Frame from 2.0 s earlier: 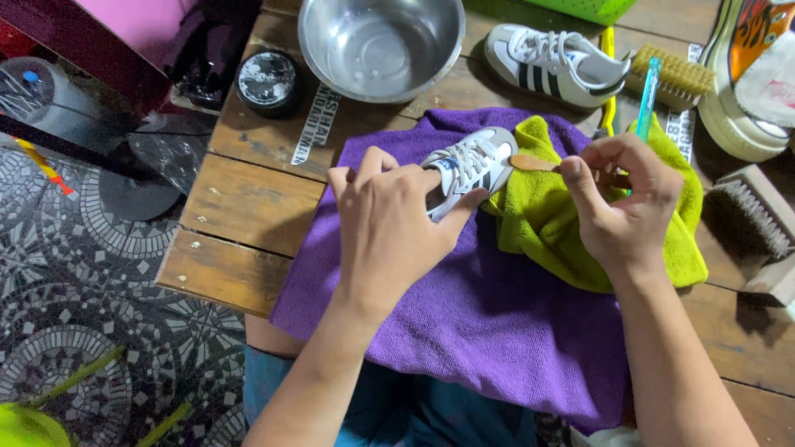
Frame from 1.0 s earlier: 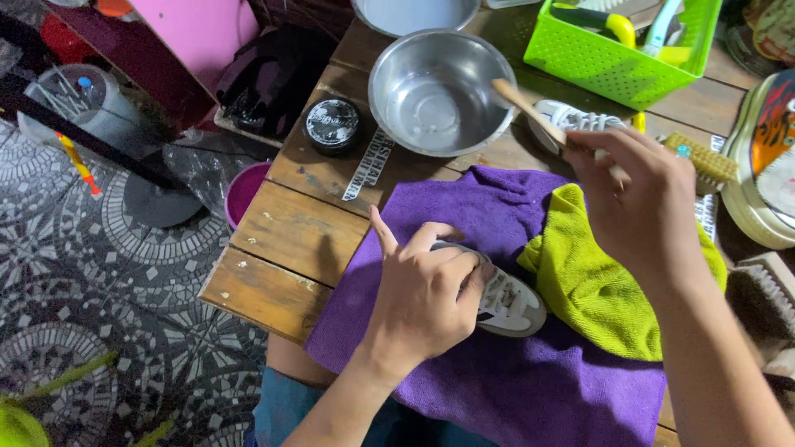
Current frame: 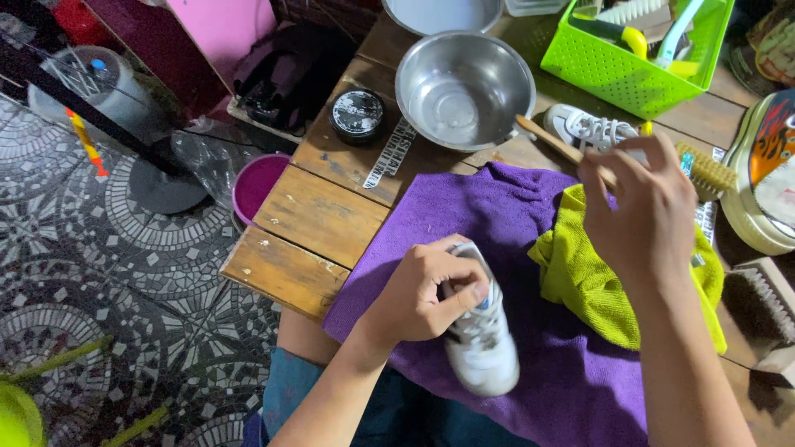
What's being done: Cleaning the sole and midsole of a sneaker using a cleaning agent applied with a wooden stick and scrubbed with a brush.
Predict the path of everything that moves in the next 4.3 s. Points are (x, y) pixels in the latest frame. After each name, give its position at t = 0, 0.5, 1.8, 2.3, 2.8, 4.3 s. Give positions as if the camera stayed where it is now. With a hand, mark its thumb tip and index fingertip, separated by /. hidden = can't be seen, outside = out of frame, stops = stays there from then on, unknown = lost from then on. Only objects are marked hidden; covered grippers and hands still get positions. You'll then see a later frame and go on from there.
small white sneaker with black stripes: (476, 318) (474, 316) (477, 292) stops
wooden toothbrush: (574, 153) (582, 223) (567, 247) (572, 271) (553, 275) (528, 288)
left hand: (487, 288)/(478, 305) (487, 284)/(480, 298) (511, 320)/(476, 286) (478, 306)/(477, 289) (479, 306)/(477, 289) (469, 304)/(474, 292)
right hand: (585, 161)/(586, 161) (595, 224)/(593, 228) (550, 238)/(583, 249) (556, 269)/(585, 277) (530, 276)/(569, 277) (504, 299)/(546, 290)

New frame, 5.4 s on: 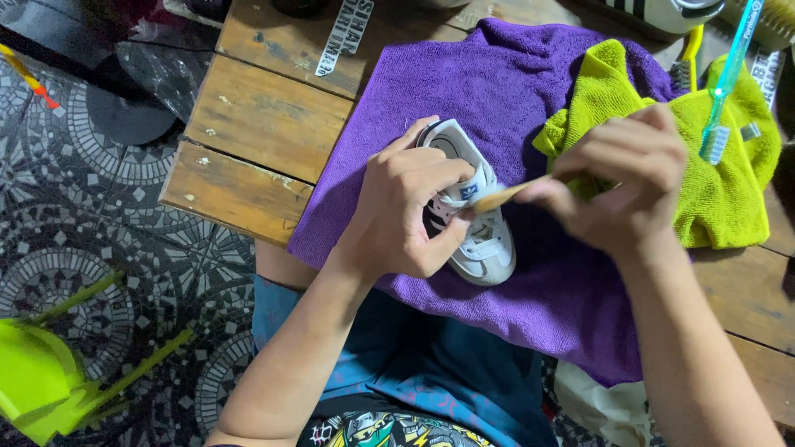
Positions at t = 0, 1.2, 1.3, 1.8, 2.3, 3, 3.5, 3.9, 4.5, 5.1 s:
small white sneaker with black stripes: (468, 202) (477, 195) (478, 191) (478, 177) (478, 180) (484, 179) (485, 180) (484, 181) stops
wooden toothbrush: (542, 184) (547, 182) (525, 189) (547, 174) (523, 187) (548, 167) (576, 150) (533, 185) (552, 178) (541, 189)
left hand: (466, 218)/(470, 193) (463, 220)/(478, 176) (463, 215)/(477, 172) (478, 202)/(475, 161) (475, 201)/(477, 165) (478, 202)/(477, 166) (486, 204)/(480, 169) (469, 204)/(478, 172) (479, 212)/(482, 170) (464, 214)/(481, 173)
right hand: (512, 197)/(559, 186) (512, 192)/(564, 188) (495, 194)/(551, 192) (516, 180)/(565, 178) (489, 202)/(548, 185) (514, 173)/(566, 172) (539, 151)/(594, 157) (496, 202)/(552, 189) (517, 188)/(572, 176) (511, 211)/(555, 191)

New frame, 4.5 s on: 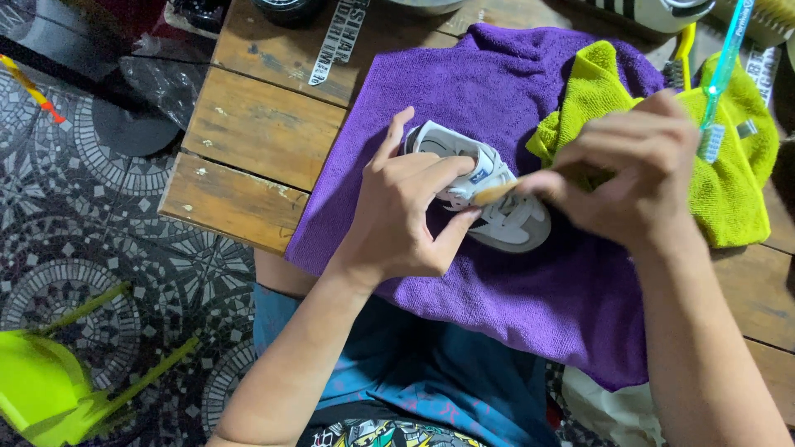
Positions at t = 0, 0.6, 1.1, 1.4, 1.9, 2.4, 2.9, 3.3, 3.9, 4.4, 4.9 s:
small white sneaker with black stripes: (478, 186) (478, 188) (477, 191) (478, 191) (473, 158) (469, 144) (459, 147) (460, 146) (459, 144) (468, 150) (491, 132)
wooden toothbrush: (544, 179) (533, 190) (542, 189) (560, 187) (629, 161) (588, 166) (569, 163) (568, 154) (565, 153) (579, 164) (592, 173)
left hand: (471, 214)/(473, 172) (457, 217)/(472, 175) (492, 224)/(463, 194) (500, 225)/(463, 196) (477, 171)/(480, 204) (497, 170)/(504, 190) (490, 173)/(487, 184) (493, 168)/(494, 181) (495, 168)/(490, 184) (489, 180)/(479, 203) (520, 161)/(515, 187)
right hand: (509, 190)/(565, 177) (504, 212)/(548, 192) (510, 203)/(560, 192) (532, 202)/(573, 191) (600, 197)/(616, 175) (523, 158)/(533, 157) (507, 153)/(510, 142) (506, 145)/(523, 155) (504, 143)/(519, 147) (521, 151)/(521, 153) (532, 148)/(542, 136)

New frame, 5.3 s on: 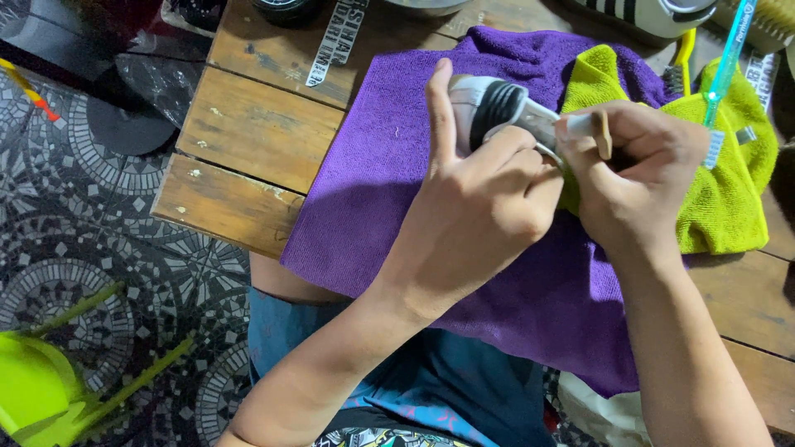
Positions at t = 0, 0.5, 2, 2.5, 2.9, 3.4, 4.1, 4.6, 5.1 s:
small white sneaker with black stripes: (515, 124) (516, 127) (480, 170) stops
wooden toothbrush: (606, 149) (602, 138) (596, 160) (545, 185) (563, 169) (568, 159) (562, 167) (556, 167) (545, 189)
left hand: (527, 150)/(528, 191) (526, 146)/(533, 185) (495, 162)/(470, 182) (483, 160)/(451, 192) (479, 159)/(445, 191) (484, 160)/(463, 186) (490, 157)/(464, 181) (487, 156)/(457, 185) (486, 162)/(457, 189)
right hand: (569, 126)/(572, 156) (561, 114)/(575, 160) (601, 144)/(599, 152) (525, 185)/(557, 180) (543, 166)/(579, 164) (546, 154)/(583, 156) (540, 164)/(580, 163) (533, 167)/(572, 159) (529, 195)/(558, 186)

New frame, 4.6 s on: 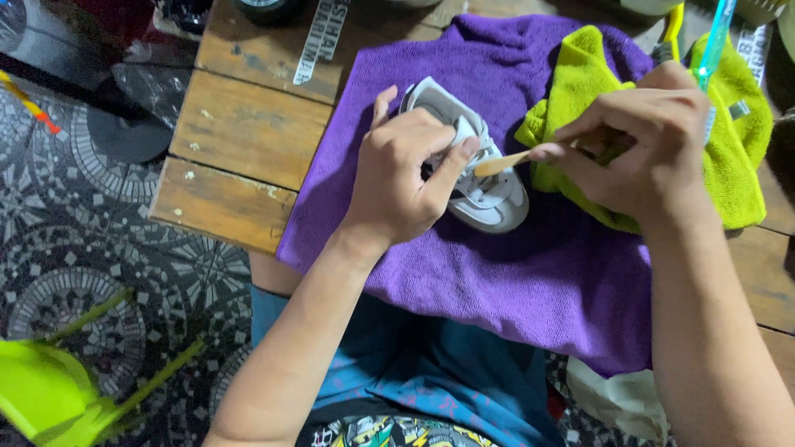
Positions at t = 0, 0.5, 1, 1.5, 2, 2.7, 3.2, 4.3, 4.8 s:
wooden toothbrush: (547, 151) (536, 174) (555, 161) (546, 172) (549, 181) (538, 187) (546, 179) (553, 162) (557, 157)
left hand: (474, 142)/(447, 173) (472, 148)/(446, 177) (482, 151)/(451, 171) stops
right hand: (524, 152)/(563, 142) (518, 180)/(548, 170) (528, 165)/(580, 153) (520, 173)/(579, 164) (525, 181)/(569, 177) (501, 190)/(556, 183) (510, 184)/(565, 177) (517, 170)/(580, 156) (523, 163)/(587, 152)

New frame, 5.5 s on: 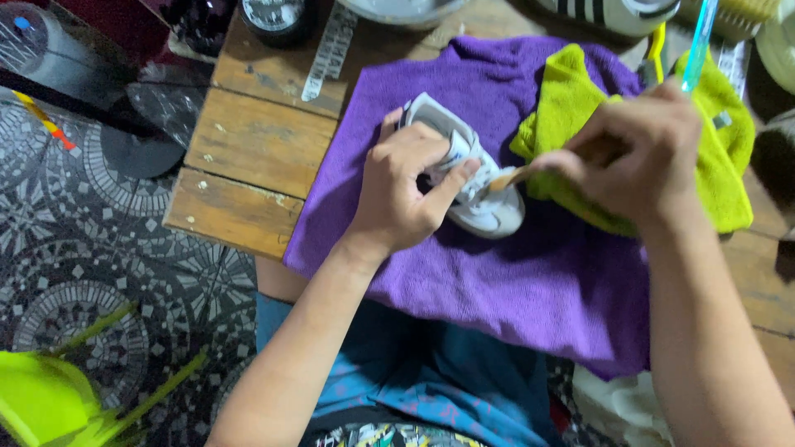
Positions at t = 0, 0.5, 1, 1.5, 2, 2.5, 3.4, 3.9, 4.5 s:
small white sneaker with black stripes: (463, 166) (459, 177) (457, 179) (456, 179) (455, 181) (453, 181) (448, 192) (492, 166) (488, 146)
wooden toothbrush: (554, 164) (555, 173) (530, 176) (541, 179) (545, 178) (551, 174) (575, 169) (656, 138) (577, 137)
left hand: (475, 162)/(435, 185) (483, 164)/(443, 189) (484, 165)/(446, 190) (484, 169)/(441, 192) (482, 169)/(441, 193) (480, 170)/(438, 193) (482, 180)/(444, 196) (491, 154)/(485, 158) (488, 135)/(493, 137)
right hand: (526, 169)/(580, 157) (525, 177)/(573, 168) (496, 190)/(545, 172) (512, 183)/(560, 175) (514, 188)/(564, 175) (518, 180)/(574, 175) (548, 165)/(597, 169) (659, 125)/(655, 144) (546, 135)/(597, 131)

